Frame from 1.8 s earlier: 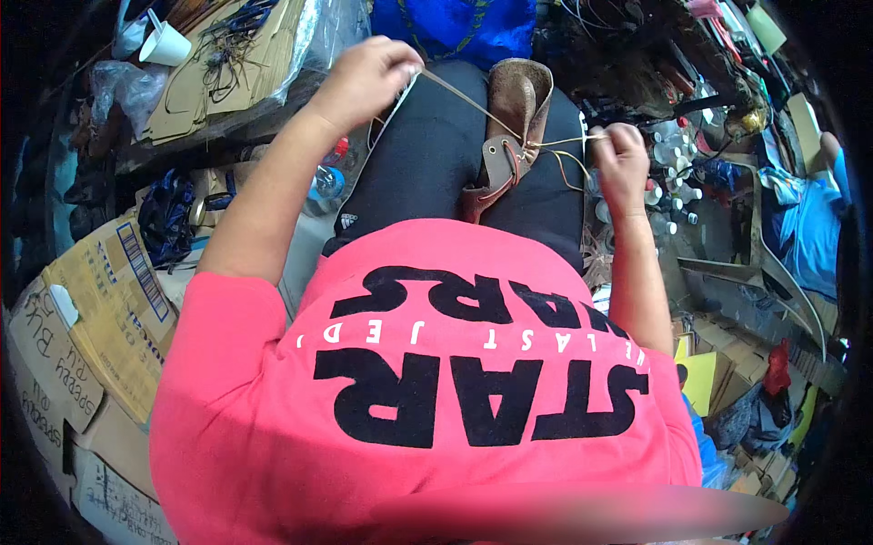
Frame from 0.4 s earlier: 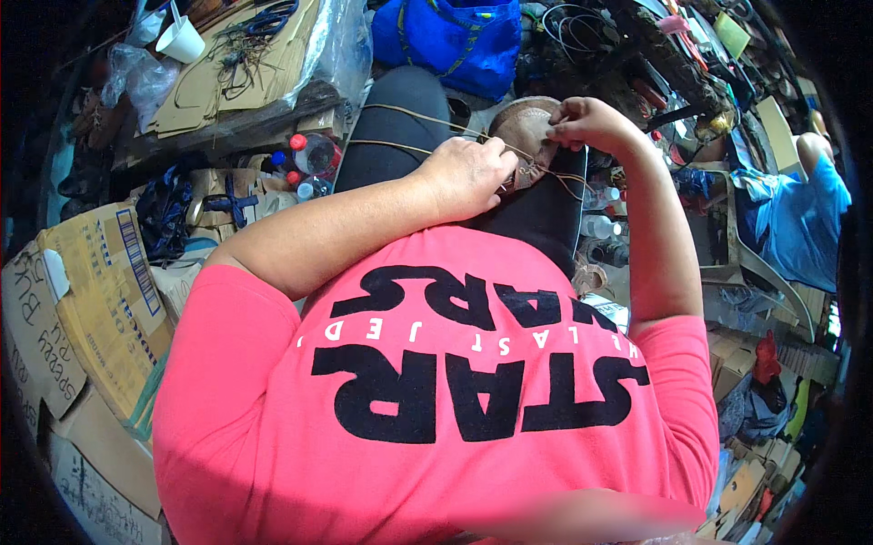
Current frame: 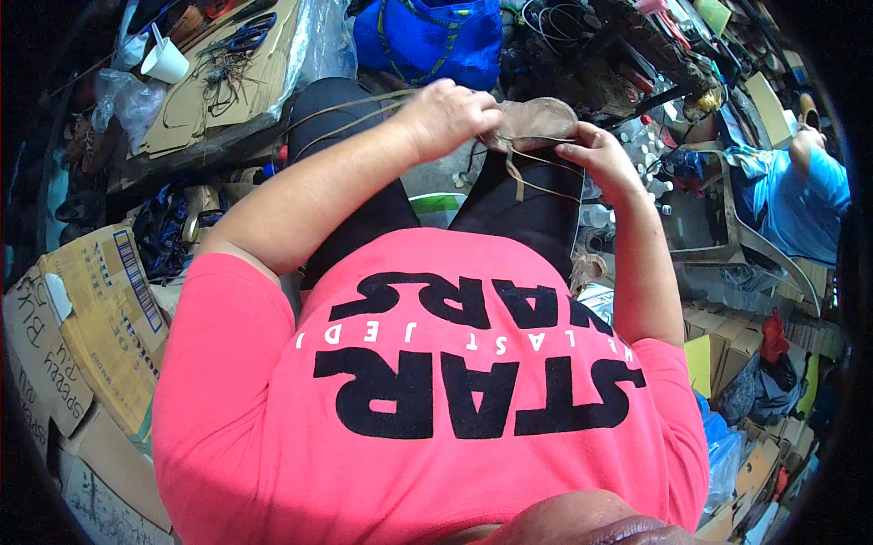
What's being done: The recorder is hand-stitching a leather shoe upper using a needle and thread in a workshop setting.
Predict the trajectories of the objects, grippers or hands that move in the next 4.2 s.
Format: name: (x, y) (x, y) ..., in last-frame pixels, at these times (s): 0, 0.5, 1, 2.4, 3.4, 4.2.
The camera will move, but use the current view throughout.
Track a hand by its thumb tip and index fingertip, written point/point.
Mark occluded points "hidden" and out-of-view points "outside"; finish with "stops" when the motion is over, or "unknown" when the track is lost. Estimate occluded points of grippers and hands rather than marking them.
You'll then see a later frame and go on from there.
brown leather shoe upper: (529, 124) (500, 138) (512, 130) (492, 149) stops
left hand: (477, 125)/(488, 120) (456, 179)/(460, 166) (499, 191)/(491, 170) (519, 134)/(527, 98) (509, 131)/(519, 127) (504, 144)/(526, 130)
right hand: (555, 148)/(552, 136) (525, 120)/(532, 121) (530, 123)/(535, 125) (526, 158)/(525, 154) (541, 163)/(533, 152) (543, 166)/(531, 153)

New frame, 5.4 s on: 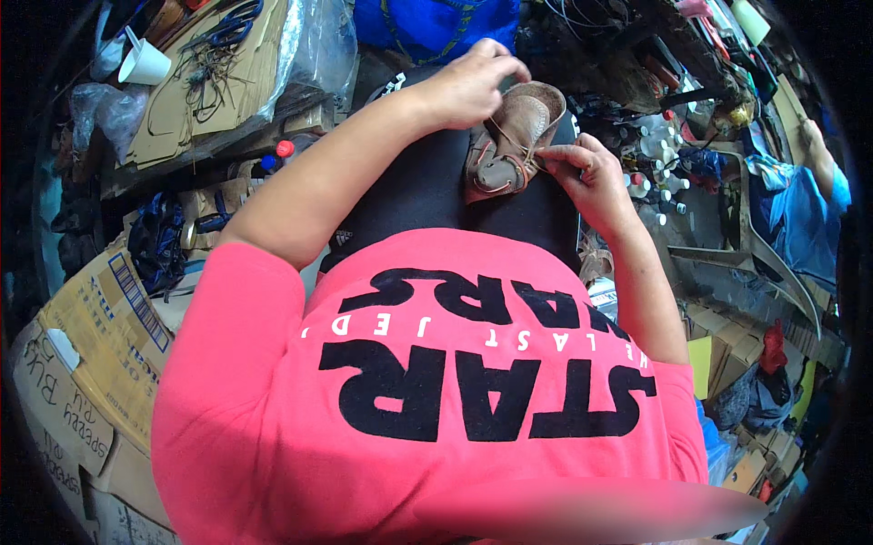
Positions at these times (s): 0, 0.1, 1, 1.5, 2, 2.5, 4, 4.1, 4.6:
left hand: (491, 93)/(525, 76) (474, 102)/(511, 91) (493, 141)/(509, 139) (498, 146)/(512, 146) (506, 138)/(517, 141) (495, 141)/(503, 136) (487, 136)/(502, 133) (487, 135)/(502, 132) (496, 139)/(510, 134)

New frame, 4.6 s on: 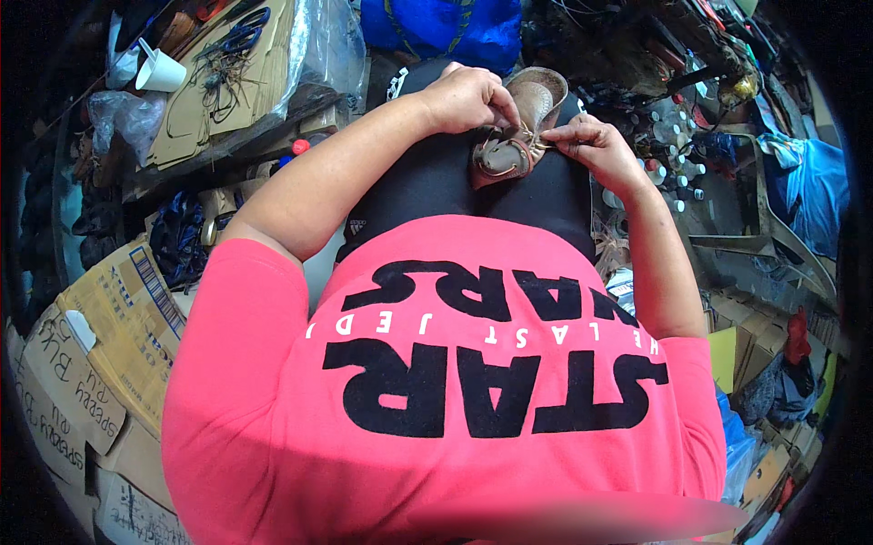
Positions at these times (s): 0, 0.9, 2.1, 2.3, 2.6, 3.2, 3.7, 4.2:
tan stitching thread with needles: (531, 136) (529, 139) (531, 138) (532, 139) (532, 139) (546, 149) (548, 131) (531, 139)
left hand: (501, 126)/(514, 120) (493, 135)/(499, 131) (506, 135)/(511, 123) (516, 138)/(520, 126) (514, 133)/(516, 124) (517, 132)/(516, 127) (538, 132)/(517, 123) (481, 122)/(484, 125)
right hand: (560, 148)/(544, 133) (557, 158)/(547, 139) (552, 153)/(544, 133) (548, 148)/(542, 136) (542, 144)/(547, 142) (588, 174)/(590, 173) (587, 124)/(591, 117) (570, 152)/(564, 145)

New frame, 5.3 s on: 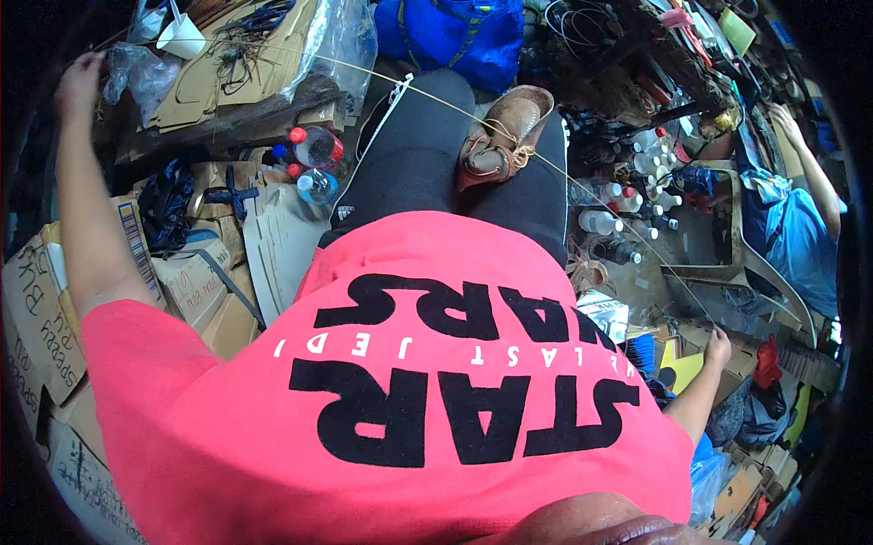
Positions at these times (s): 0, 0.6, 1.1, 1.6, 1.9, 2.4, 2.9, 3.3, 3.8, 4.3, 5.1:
tan stitching thread with needles: (518, 147) (510, 147) (510, 148) (518, 152) (518, 153) (516, 156) (512, 157) (495, 143) (511, 146) (504, 146) (531, 162)
left hand: (101, 53)/(93, 56) (426, 109)/(410, 117) (402, 79)/(409, 53) (510, 143)/(526, 120) (515, 144)/(521, 131) (503, 151)/(523, 144) (508, 131)/(535, 107) (404, 104)/(387, 103) (424, 34)/(410, 71) (380, 31)/(385, 55) (527, 137)/(528, 108)
right hand: (710, 318)/(714, 313) (538, 166)/(551, 179) (609, 185)/(603, 171) (548, 155)/(546, 145) (538, 158)/(537, 149) (537, 173)/(529, 164) (522, 155)/(526, 151) (543, 167)/(556, 166) (615, 151)/(602, 181) (614, 211)/(606, 208) (573, 176)/(576, 181)

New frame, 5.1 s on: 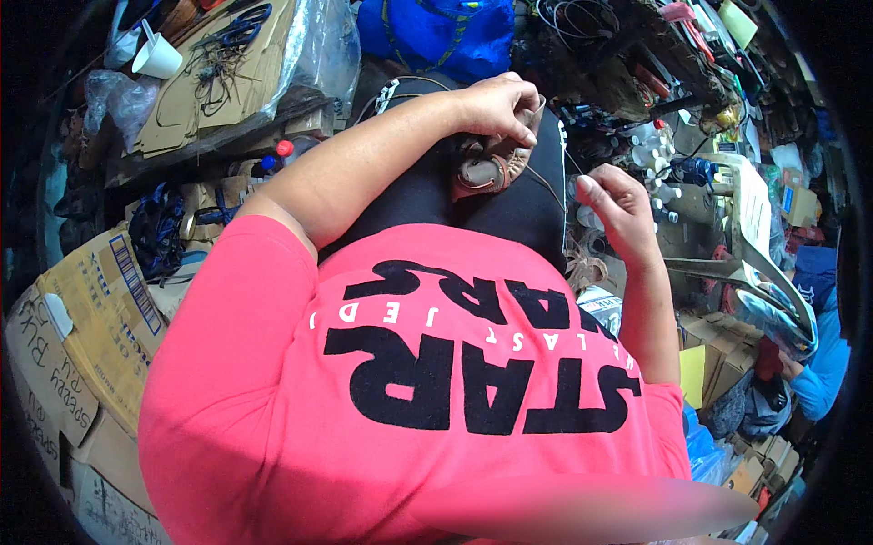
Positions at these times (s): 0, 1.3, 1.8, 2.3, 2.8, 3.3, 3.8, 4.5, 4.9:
tan stitching thread with needles: (532, 169) (528, 162) (522, 158) (512, 150) (518, 158) (517, 156) stops
left hand: (528, 143)/(530, 111) (511, 151)/(536, 136) (502, 104)/(526, 93) (478, 140)/(489, 136) (483, 141)/(499, 140) (496, 146)/(508, 143) (479, 135)/(490, 127) (482, 147)/(493, 142) (497, 150)/(499, 142)
right hand: (576, 188)/(578, 193) (545, 170)/(536, 158) (536, 166)/(533, 154) (546, 182)/(531, 160) (554, 171)/(532, 155) (552, 174)/(527, 152) (545, 175)/(537, 150) (538, 173)/(533, 150) (526, 162)/(527, 151)

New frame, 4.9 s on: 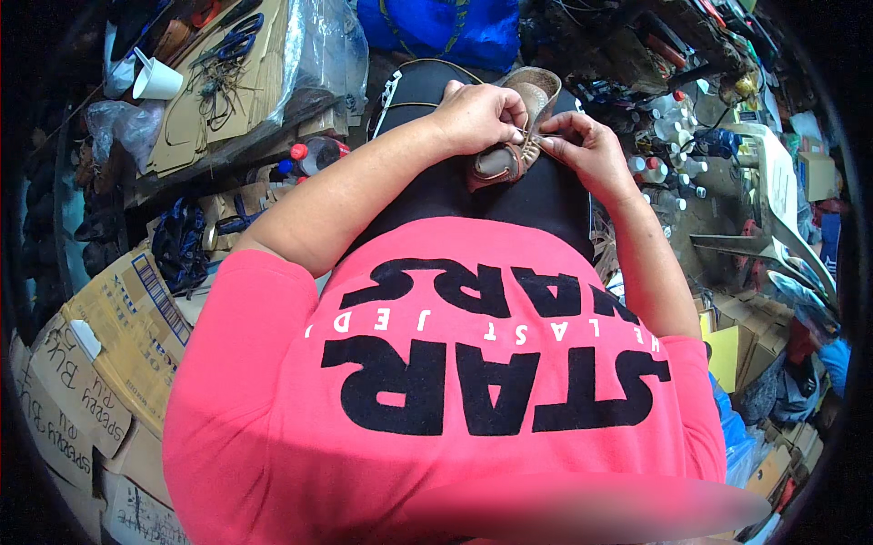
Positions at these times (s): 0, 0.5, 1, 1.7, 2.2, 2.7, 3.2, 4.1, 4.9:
tan stitching thread with needles: (528, 138) (529, 137) (550, 140) (517, 130) (514, 130) (522, 139) (525, 131) (539, 134) (532, 146)
left hand: (511, 134)/(513, 126) (495, 132)/(489, 122) (519, 136)/(517, 131) (393, 98)/(400, 95) (444, 144)/(438, 131) (101, 95)/(95, 94) (449, 121)/(439, 121) (534, 126)/(549, 86) (522, 143)/(539, 134)
right hand: (543, 144)/(542, 132) (558, 154)/(562, 146) (602, 119)/(604, 114) (615, 159)/(610, 153) (557, 150)/(554, 142) (755, 291)/(762, 283) (565, 170)/(576, 167) (570, 132)/(565, 124) (563, 165)/(550, 156)

